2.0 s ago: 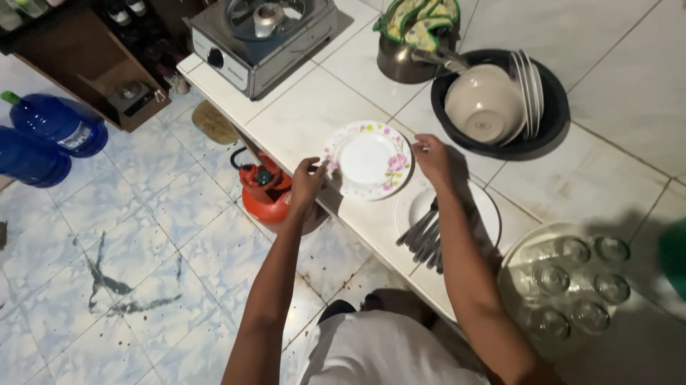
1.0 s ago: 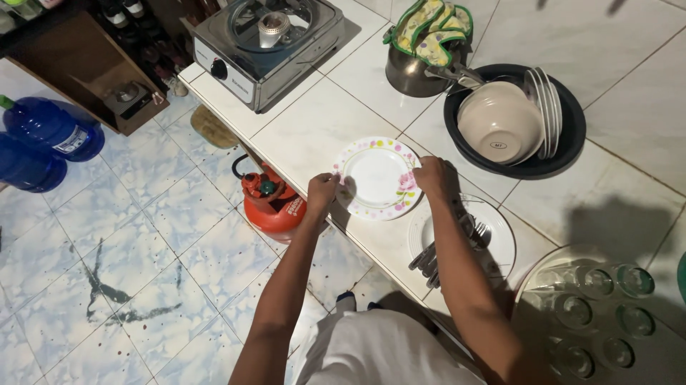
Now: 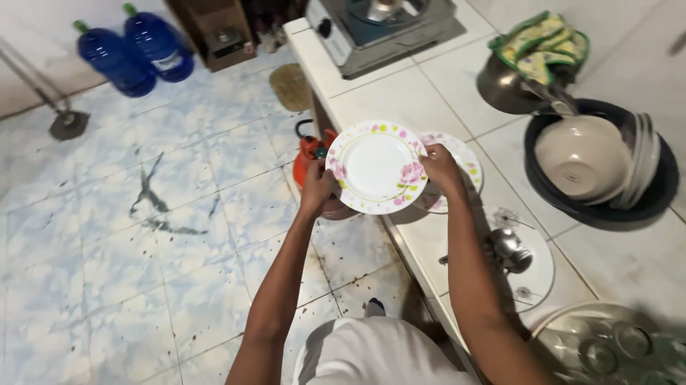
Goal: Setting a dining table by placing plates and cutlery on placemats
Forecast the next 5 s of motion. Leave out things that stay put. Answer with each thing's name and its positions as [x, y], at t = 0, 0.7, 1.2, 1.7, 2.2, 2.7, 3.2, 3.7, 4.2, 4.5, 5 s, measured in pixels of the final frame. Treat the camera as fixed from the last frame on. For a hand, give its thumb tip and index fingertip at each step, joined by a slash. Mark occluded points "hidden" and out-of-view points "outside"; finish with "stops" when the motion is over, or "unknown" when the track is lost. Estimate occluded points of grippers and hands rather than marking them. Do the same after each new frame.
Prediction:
white floral plate: [377, 167] [276, 259] [232, 340] outside outside outside outside outside outside outside outside
left hand: [329, 168]/[330, 160] [215, 285]/[217, 270] outside/[175, 382] outside outside outside outside outside outside outside outside
right hand: [418, 157]/[422, 152] [317, 233]/[321, 225] [262, 300]/[264, 292] outside outside outside outside outside outside outside outside

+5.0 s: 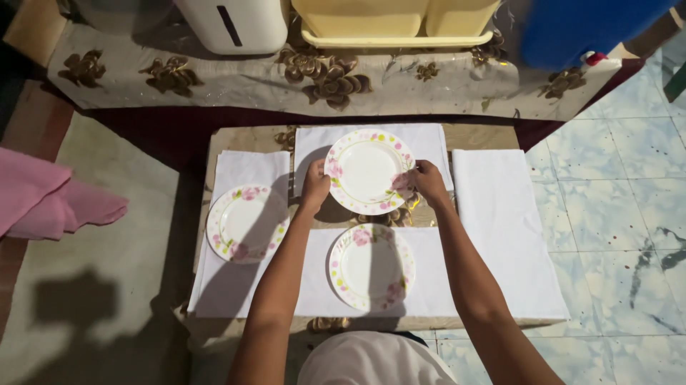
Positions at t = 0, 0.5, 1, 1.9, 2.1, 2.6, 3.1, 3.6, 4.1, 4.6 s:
left hand: [326, 179]/[326, 159] [335, 163]/[336, 146] [337, 158]/[340, 142] [345, 172]/[343, 157] [361, 171]/[360, 157] [409, 201]/[411, 185] [456, 263]/[460, 245] outside outside outside
right hand: [412, 170]/[411, 164] [408, 156]/[408, 152] [402, 160]/[403, 154] [408, 168]/[411, 152] [413, 170]/[414, 155] [467, 215]/[473, 199] [518, 306]/[531, 287] outside outside outside

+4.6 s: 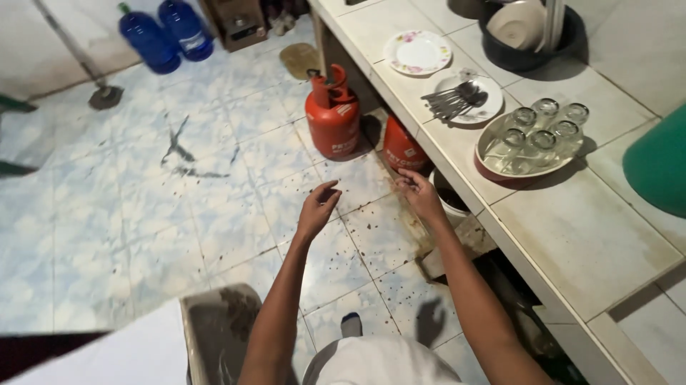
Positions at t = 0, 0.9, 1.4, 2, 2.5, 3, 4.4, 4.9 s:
white floral plate: [418, 52] [418, 52] [418, 52] [418, 52] [416, 54] [414, 47] [344, 45] [303, 82]
left hand: [339, 192]/[337, 180] [372, 84]/[370, 76] [381, 48]/[379, 42] [386, 20]/[385, 18] [390, 28]/[384, 34] [387, 25]/[386, 30] [310, 31]/[310, 35] [273, 79]/[272, 84]
right hand: [400, 185]/[401, 169] [426, 90]/[430, 80] [435, 47]/[438, 35] [440, 17]/[447, 12] [440, 27]/[445, 29] [436, 21]/[442, 29] [367, 20]/[372, 24] [319, 53]/[321, 54]

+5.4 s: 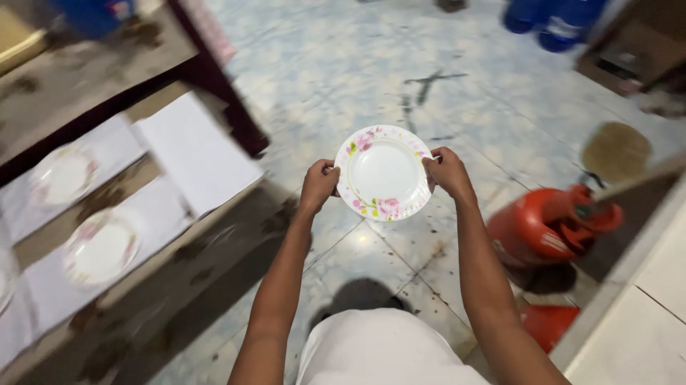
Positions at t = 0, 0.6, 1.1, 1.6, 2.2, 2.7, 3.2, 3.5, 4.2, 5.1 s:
white floral plate: [385, 173] [248, 212] [198, 213] [170, 179] [160, 152] [182, 144] [182, 139] [185, 140] [191, 146] [187, 146]
left hand: [338, 170]/[338, 166] [195, 231]/[196, 227] [144, 240]/[145, 236] [114, 204]/[117, 201] [106, 164]/[108, 159] [140, 148]/[141, 139] [147, 144]/[146, 139] [152, 143]/[152, 141] [153, 152]/[154, 152] [143, 145]/[142, 144]
right hand: [425, 161]/[431, 156] [266, 192]/[275, 186] [202, 186]/[213, 178] [172, 147]/[182, 144] [162, 127]/[176, 124] [183, 121]/[195, 118] [182, 115]/[192, 112] [184, 115]/[193, 112] [193, 118]/[204, 119] [197, 116]/[201, 112]

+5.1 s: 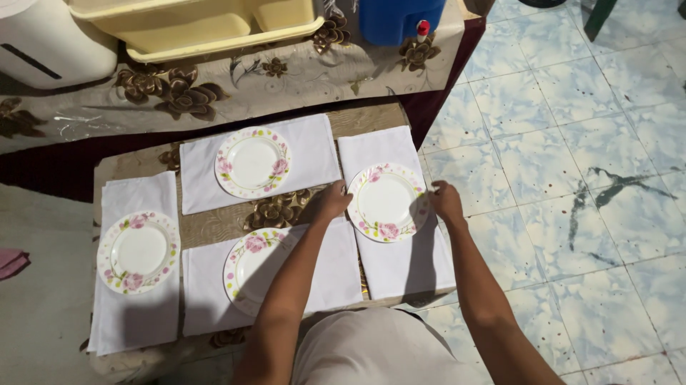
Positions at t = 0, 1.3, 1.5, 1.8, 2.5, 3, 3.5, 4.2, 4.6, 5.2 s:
left hand: [355, 194]/[348, 183] [464, 268]/[473, 251] [533, 326]/[545, 311] outside outside outside outside outside outside outside
right hand: [429, 192]/[432, 184] [537, 320]/[556, 305] outside outside outside outside outside outside outside outside

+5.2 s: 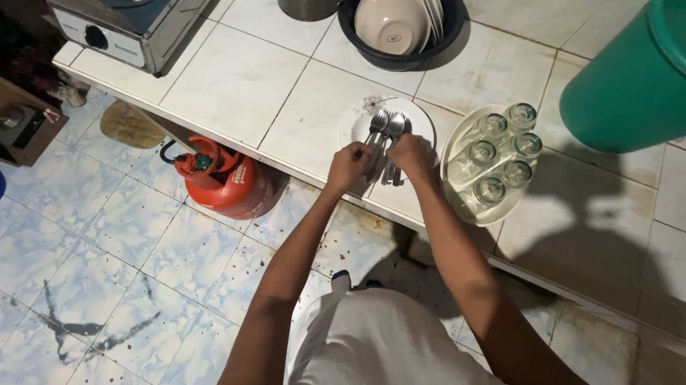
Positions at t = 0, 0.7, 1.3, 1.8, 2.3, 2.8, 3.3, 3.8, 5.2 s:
metal fork: hidden [386, 139] [389, 137] [368, 136] [299, 188] [245, 326] outside outside outside
metal spoon: [390, 145] [403, 143] [402, 137] [376, 132] [301, 181] [244, 314] outside outside outside
left hand: [367, 154]/[371, 150] [391, 154]/[390, 154] [393, 147]/[389, 148] [375, 149]/[370, 147] [312, 197]/[306, 197] [263, 325]/[260, 326] outside outside outside
right hand: [393, 145]/[396, 152] [401, 145]/[404, 146] [398, 143]/[402, 141] [372, 136]/[374, 134] [303, 190]/[303, 183] [253, 322]/[250, 312] outside outside outside

